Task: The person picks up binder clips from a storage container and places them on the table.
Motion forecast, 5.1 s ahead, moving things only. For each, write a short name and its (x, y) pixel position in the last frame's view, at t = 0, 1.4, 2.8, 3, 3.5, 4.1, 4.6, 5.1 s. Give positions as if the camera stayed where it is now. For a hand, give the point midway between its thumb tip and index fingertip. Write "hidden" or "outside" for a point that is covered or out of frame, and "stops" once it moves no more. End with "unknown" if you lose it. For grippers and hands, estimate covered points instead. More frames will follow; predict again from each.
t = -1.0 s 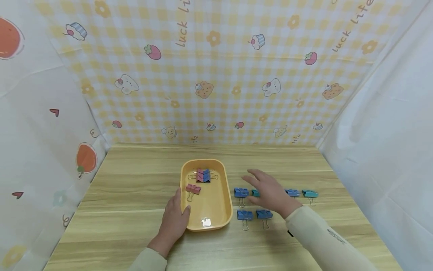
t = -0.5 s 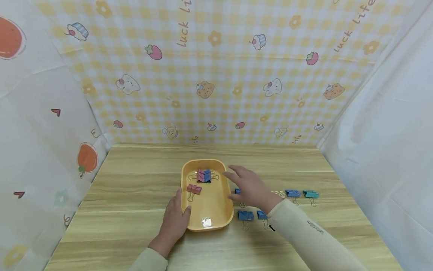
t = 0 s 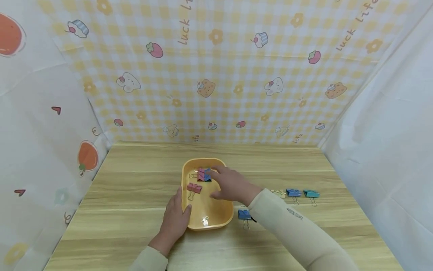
right hand: (205, 185) (188, 193) (187, 189) (187, 190) (189, 190) (188, 189) stops

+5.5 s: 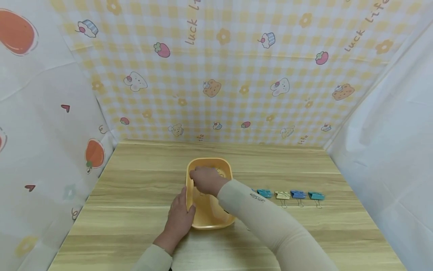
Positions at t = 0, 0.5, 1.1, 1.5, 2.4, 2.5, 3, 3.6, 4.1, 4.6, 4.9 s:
pink binder clip: hidden (197, 183) (202, 183) (210, 184) (233, 186) (236, 186) (250, 188) (265, 192) (275, 197) hidden hidden
right hand: (192, 186) (195, 185) (198, 184) (206, 184) (230, 188) (233, 188) (247, 190) (263, 194) (272, 199) (277, 204) (280, 207)

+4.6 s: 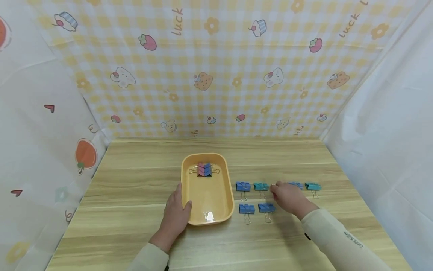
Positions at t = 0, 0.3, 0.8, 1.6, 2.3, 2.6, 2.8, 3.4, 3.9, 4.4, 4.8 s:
right hand: (273, 197) (276, 200) (278, 204) (278, 209) (277, 209) (277, 209) (276, 208) (273, 201) (262, 189) (243, 183) (229, 179)

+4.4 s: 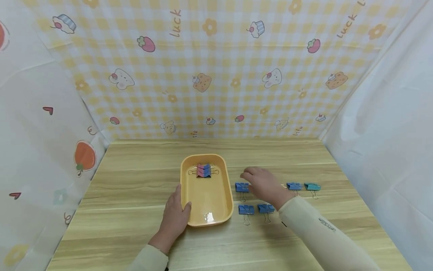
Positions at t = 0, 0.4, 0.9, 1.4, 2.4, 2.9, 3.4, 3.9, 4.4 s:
right hand: (242, 184) (228, 180) (217, 176) (209, 175) (205, 171) (205, 174) (206, 177) stops

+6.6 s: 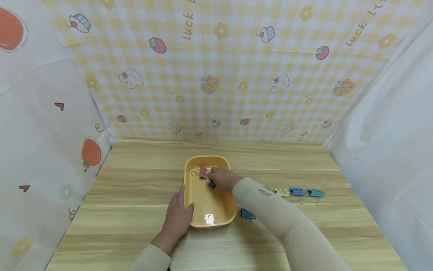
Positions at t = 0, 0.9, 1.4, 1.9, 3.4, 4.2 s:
blue binder clip: (212, 184) (212, 181) (214, 180) (216, 180) (247, 174) (269, 180)
right hand: (210, 186) (210, 184) (212, 183) (214, 182) (245, 175) (266, 181)

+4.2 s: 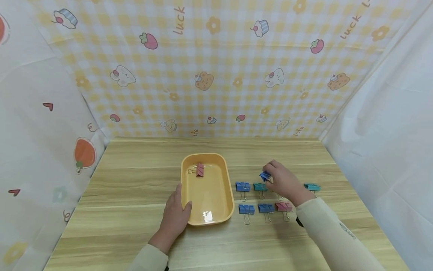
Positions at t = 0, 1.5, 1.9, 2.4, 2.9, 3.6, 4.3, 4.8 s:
blue binder clip: (265, 176) (291, 191) (294, 197) (296, 201) (297, 204) stops
right hand: (263, 178) (289, 195) (291, 200) (294, 204) (297, 207) (298, 209) (298, 209) (295, 205)

